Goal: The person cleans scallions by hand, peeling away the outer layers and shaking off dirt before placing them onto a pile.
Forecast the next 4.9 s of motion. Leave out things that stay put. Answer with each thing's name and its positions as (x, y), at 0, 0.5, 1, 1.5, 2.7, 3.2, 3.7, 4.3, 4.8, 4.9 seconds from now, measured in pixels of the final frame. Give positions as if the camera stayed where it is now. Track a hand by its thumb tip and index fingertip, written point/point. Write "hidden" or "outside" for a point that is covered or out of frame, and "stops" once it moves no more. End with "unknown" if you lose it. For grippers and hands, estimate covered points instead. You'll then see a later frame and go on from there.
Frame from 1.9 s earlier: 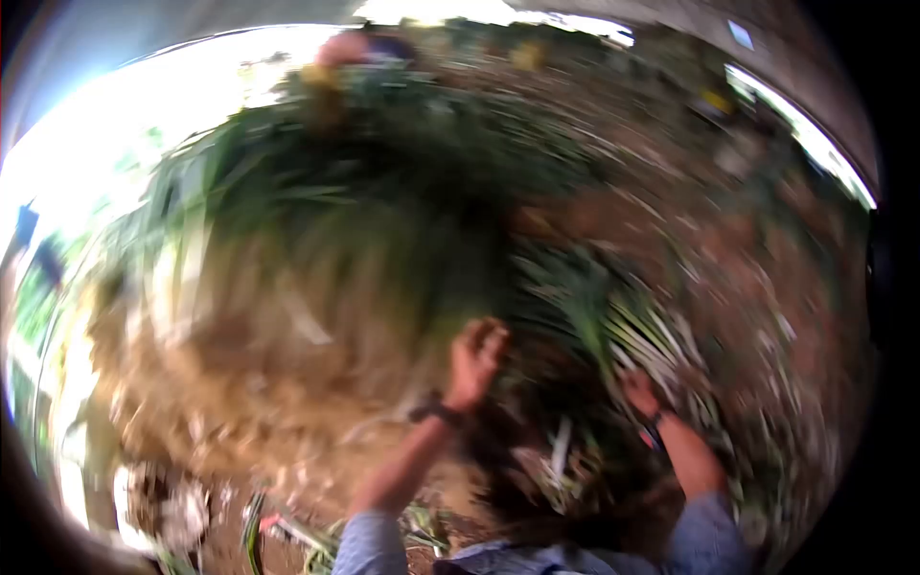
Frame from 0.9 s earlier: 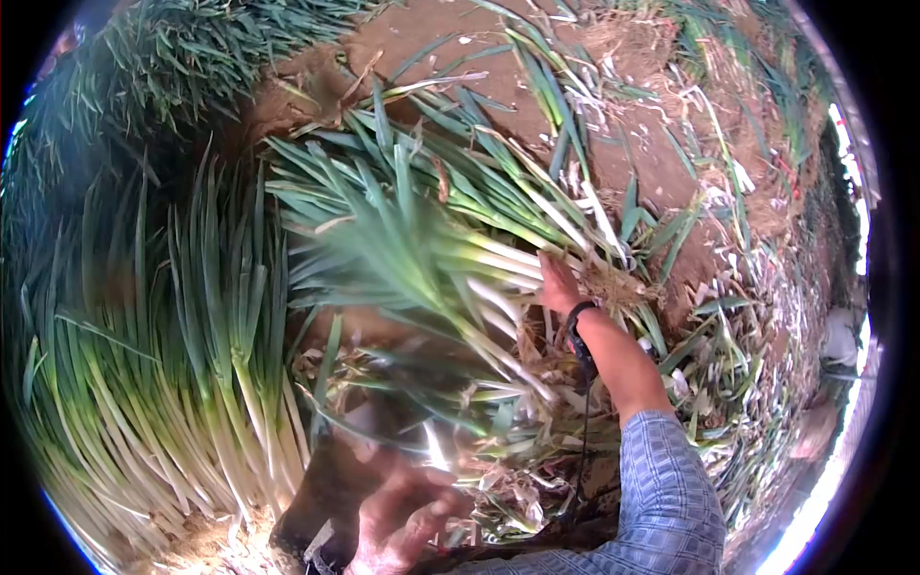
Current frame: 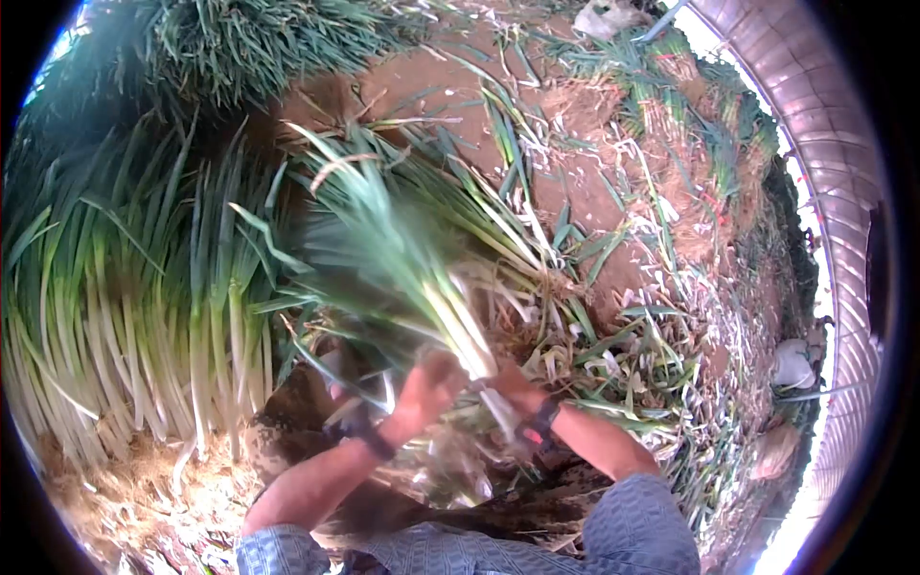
bunch of scallions: (427, 283) (384, 473) (345, 486) (333, 519) outside outside outside outside outside outside
left hand: (462, 374)/(460, 362) (427, 396)/(433, 390) (405, 411)/(420, 411) (455, 449)/(432, 426) (323, 346)/(342, 339) (400, 416)/(436, 388) (427, 388)/(435, 366) (425, 401)/(453, 374) (404, 364)/(423, 355) (398, 362)/(416, 357)
right hand: (471, 388)/(477, 353) (434, 471)/(443, 440) (482, 502)/(480, 494) (407, 388)/(426, 386) (632, 415)/(633, 407) (499, 499)/(491, 477) (449, 470)/(481, 464) (467, 419)/(476, 387) (477, 459)/(476, 440) (480, 454)/(474, 441)

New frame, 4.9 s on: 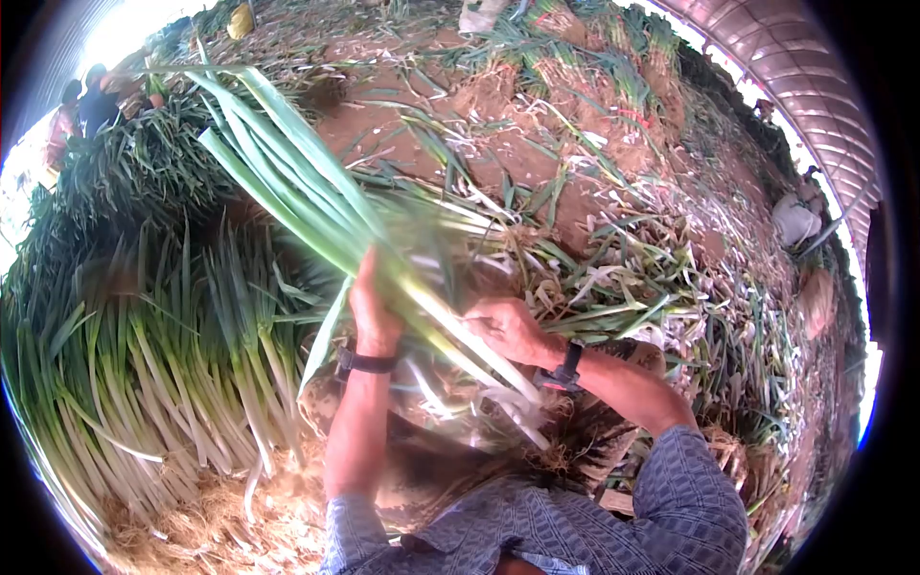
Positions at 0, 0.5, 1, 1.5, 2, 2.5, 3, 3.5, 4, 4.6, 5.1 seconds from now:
bunch of scallions: (384, 276) (362, 275) (361, 265) (374, 278) (369, 281) (368, 285) (365, 290) (407, 277) (479, 236) (460, 244) (391, 267)
left hand: (371, 248)/(385, 249) (330, 251)/(346, 239) (323, 241)/(336, 232) (402, 276)/(411, 279) (385, 267)/(391, 279) (387, 280)/(388, 284) (380, 280)/(374, 280) (421, 293)/(424, 297) (472, 313)/(484, 315) (484, 303)/(479, 300) (417, 284)/(422, 294)
right hand: (470, 325)/(463, 319) (539, 299)/(540, 306) (590, 338)/(581, 307) (475, 356)/(470, 342) (542, 419)/(529, 408) (498, 453)/(489, 453) (451, 406)/(465, 405) (563, 312)/(569, 264) (505, 275)/(510, 282) (517, 258)/(514, 245) (510, 360)/(515, 360)

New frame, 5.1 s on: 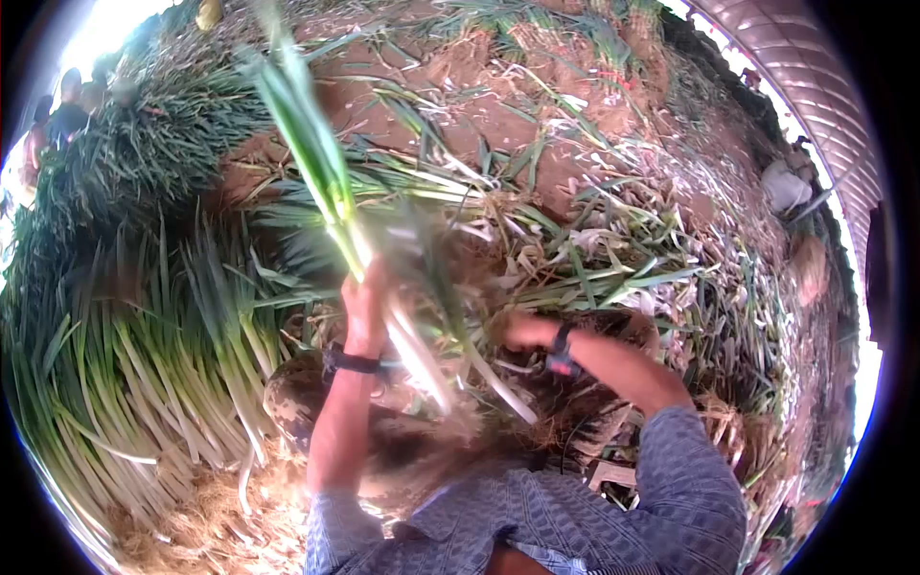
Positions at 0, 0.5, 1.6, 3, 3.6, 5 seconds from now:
bunch of scallions: (352, 241) (362, 273) (361, 252) (335, 255) (329, 320) (361, 292)
single scallion: (460, 338) (450, 236) hidden hidden hidden hidden
left hand: (380, 257)/(387, 267) (387, 274)/(390, 284) (387, 259)/(384, 260) (385, 277)/(382, 275) (352, 330)/(354, 331) (391, 300)/(389, 294)
right hand: (490, 331)/(496, 331) (473, 304)/(469, 309) (496, 411)/(479, 391) (420, 325)/(409, 310) (473, 294)/(475, 293) (517, 430)/(517, 436)

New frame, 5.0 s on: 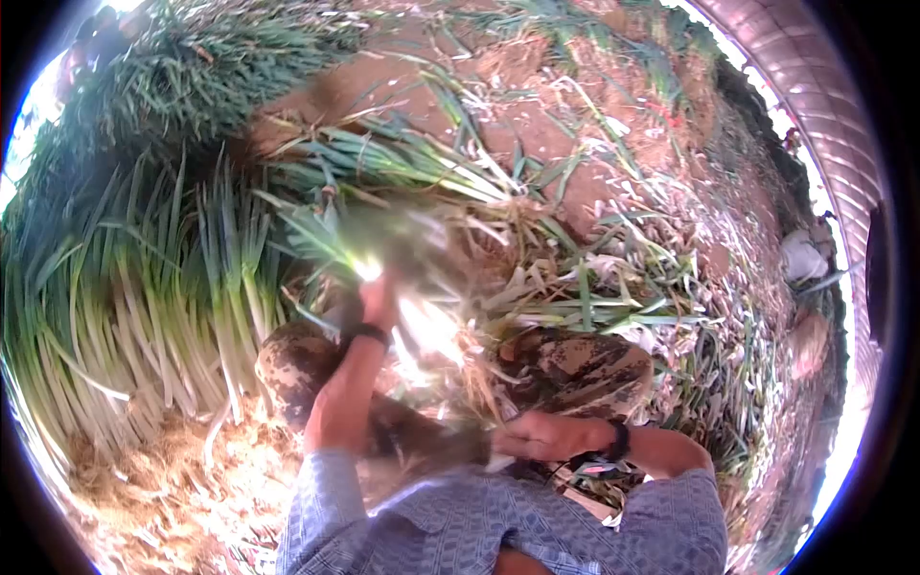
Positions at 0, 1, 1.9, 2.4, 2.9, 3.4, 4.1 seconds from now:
bunch of scallions: (369, 270) (472, 330) (433, 331) (340, 330) hidden hidden hidden
left hand: (398, 284)/(397, 278) (445, 422)/(451, 380) (413, 429)/(413, 380) (367, 499)/(344, 451) unknown
right hand: (498, 443)/(497, 448) (535, 259)/(547, 238) (490, 320)/(474, 319) (332, 302)/(324, 266) (203, 372)/(188, 323) (441, 248)/(439, 252) (495, 205)/(497, 198)

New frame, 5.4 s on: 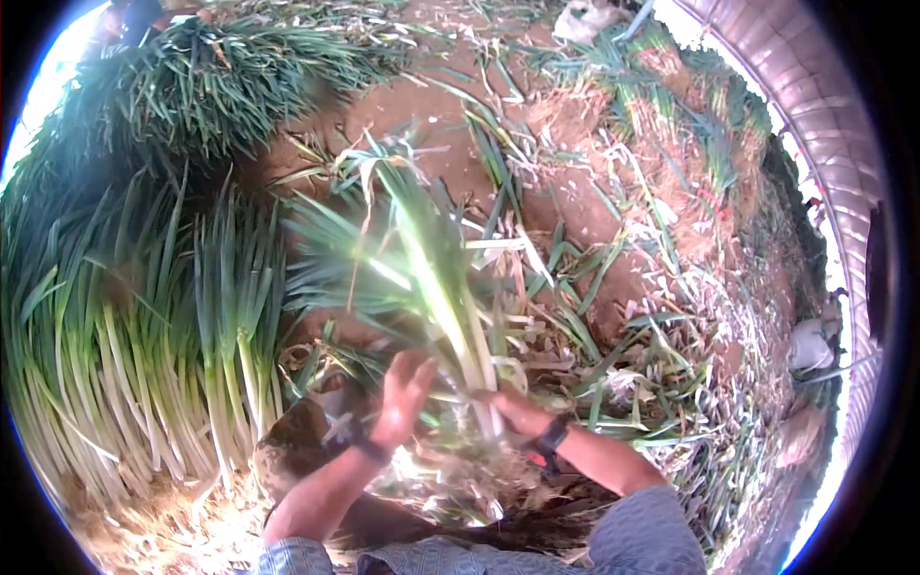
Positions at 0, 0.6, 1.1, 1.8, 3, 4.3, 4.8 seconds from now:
bunch of scallions: (443, 295) (419, 403) (406, 410) (415, 446) (426, 456) (427, 469) (437, 448)
left hand: (435, 364)/(431, 359) (435, 395)/(442, 397) (421, 418)/(427, 414) (461, 483)/(452, 470) (438, 455)/(446, 447) (446, 469)/(458, 465) (443, 469)/(461, 462)
right hand: (466, 396)/(464, 386) (455, 523)/(447, 497) (684, 485)/(702, 465) (412, 406)/(426, 403) (450, 517)/(451, 502) (451, 538)/(454, 512) (442, 412)/(449, 410)

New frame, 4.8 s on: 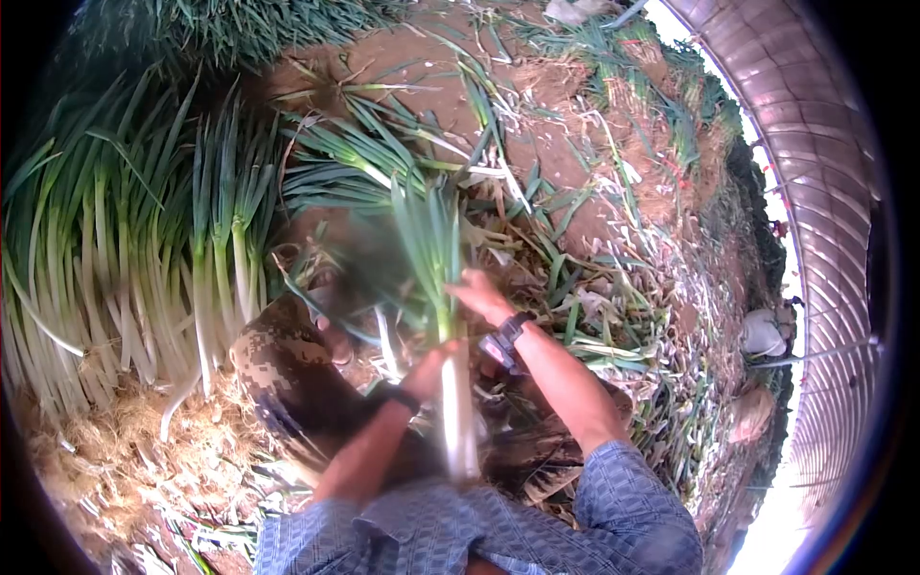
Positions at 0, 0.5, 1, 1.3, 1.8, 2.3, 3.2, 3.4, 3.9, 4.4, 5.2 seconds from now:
bunch of scallions: (446, 316) (433, 324) (439, 314) (443, 322) (445, 288) (362, 234) (508, 299) (278, 104) (182, 226) (204, 231) hidden
long outer scallion leaf: hidden hidden (446, 234) (471, 205) hidden hidden hidden hidden hidden hidden hidden
handful of scallion leaf scraps: hidden hidden hidden hidden hidden hidden hidden hidden (449, 340) (449, 340) (497, 323)
left hand: (449, 342)/(462, 342) (456, 344)/(452, 342) (463, 356)/(450, 353) (465, 357)/(451, 336) (458, 297)/(465, 297) (387, 231)/(382, 235) (389, 461)/(413, 409) (235, 304)/(236, 274) (201, 309)/(172, 298) (202, 305)/(176, 290) (293, 263)/(307, 269)
right hand: (447, 284)/(452, 287) (613, 307)/(602, 309) (444, 277)/(448, 269) (454, 286)/(456, 277) (551, 353)/(541, 345) (548, 469)/(531, 450) (486, 317)/(475, 291) (363, 300)/(361, 247) (458, 354)/(457, 348) (458, 310)/(457, 309) (525, 329)/(530, 328)

